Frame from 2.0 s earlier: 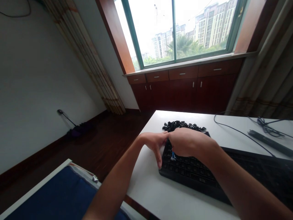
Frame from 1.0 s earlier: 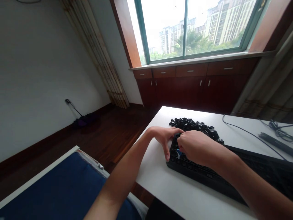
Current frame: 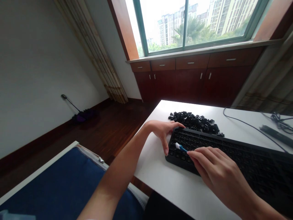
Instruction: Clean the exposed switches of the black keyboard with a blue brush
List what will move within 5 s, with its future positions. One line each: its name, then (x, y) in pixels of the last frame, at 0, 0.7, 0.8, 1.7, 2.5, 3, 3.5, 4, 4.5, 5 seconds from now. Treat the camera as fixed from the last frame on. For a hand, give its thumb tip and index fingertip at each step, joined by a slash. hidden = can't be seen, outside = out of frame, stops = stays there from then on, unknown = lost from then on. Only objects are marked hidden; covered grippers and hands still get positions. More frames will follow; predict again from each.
small blue brush with white bristles: (186, 152) (189, 159) (188, 162) (187, 159) (188, 159) (184, 160) (190, 158) (182, 163) (188, 163) (183, 164)
right hand: (196, 161)/(188, 155) (191, 166)/(186, 161) (190, 168)/(184, 164) (189, 165)/(182, 159) (190, 164)/(184, 161) (194, 170)/(177, 159) (191, 165)/(185, 163) (188, 170)/(175, 161) (190, 168)/(182, 166) (188, 171)/(177, 163)

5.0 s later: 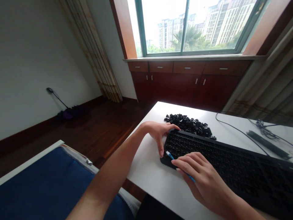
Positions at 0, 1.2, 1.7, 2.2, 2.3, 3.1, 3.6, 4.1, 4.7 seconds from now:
small blue brush with white bristles: (179, 165) (185, 161) (180, 167) (185, 164) (185, 162) (188, 156) (179, 159) (189, 156) (181, 158)
right hand: (183, 172)/(173, 164) (188, 167)/(182, 166) (184, 172)/(173, 165) (186, 169)/(178, 166) (187, 167)/(179, 163) (189, 162)/(184, 159) (181, 167)/(172, 156) (188, 159)/(183, 159) (183, 162)/(179, 163)

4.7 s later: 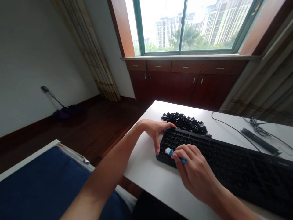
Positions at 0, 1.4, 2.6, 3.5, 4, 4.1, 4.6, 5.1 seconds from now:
small blue brush with white bristles: (176, 156) (173, 160) (181, 160) (184, 159) (180, 160) (181, 160) (181, 162) (185, 158)
right hand: (178, 159)/(173, 160) (175, 167)/(165, 158) (182, 162)/(179, 167) (185, 158)/(186, 167) (181, 165)/(174, 163) (182, 164)/(179, 167) (182, 168)/(170, 157) (182, 160)/(182, 167)

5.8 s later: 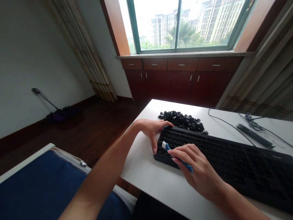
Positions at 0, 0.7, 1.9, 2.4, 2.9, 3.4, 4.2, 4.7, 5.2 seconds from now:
small blue brush with white bristles: (177, 156) (177, 156) (178, 157) (173, 162) (179, 159) (182, 157) (184, 154) (181, 152) (179, 153)
right hand: (176, 161)/(170, 155) (178, 162)/(170, 155) (179, 164)/(170, 155) (174, 167)/(169, 165) (179, 162)/(177, 166) (181, 159)/(182, 165) (183, 153)/(184, 161) (182, 158)/(174, 152) (182, 158)/(173, 153)

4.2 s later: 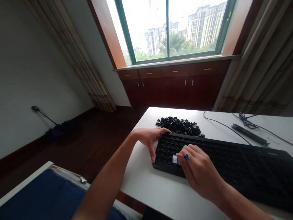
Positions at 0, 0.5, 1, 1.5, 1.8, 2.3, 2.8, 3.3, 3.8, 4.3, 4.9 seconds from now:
small blue brush with white bristles: (181, 159) (176, 157) (175, 158) (182, 159) (178, 155) (183, 158) (177, 153) (181, 155) (180, 152) (177, 154) (179, 151)
right hand: (180, 157)/(181, 165) (178, 163)/(170, 158) (178, 163)/(170, 159) (180, 159)/(183, 168) (181, 160)/(173, 158) (181, 157)/(183, 166) (178, 161)/(169, 153) (181, 157)/(174, 154) (181, 153)/(178, 156) (179, 160)/(171, 155) (180, 155)/(176, 154)

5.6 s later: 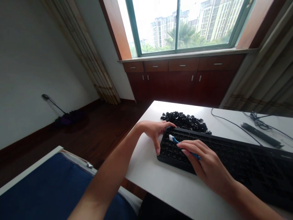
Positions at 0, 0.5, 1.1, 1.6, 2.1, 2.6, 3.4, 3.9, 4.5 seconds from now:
small blue brush with white bristles: (184, 147) (190, 146) (183, 148) (180, 148) (184, 147) (185, 143) (188, 142) (184, 147) (185, 144)
right hand: (187, 155)/(179, 149) (191, 145)/(189, 150) (185, 152)/(179, 149) (185, 155)/(175, 146) (186, 153)/(178, 147) (188, 148)/(185, 146) (190, 148)/(182, 142) (187, 153)/(176, 146) (189, 148)/(182, 145)

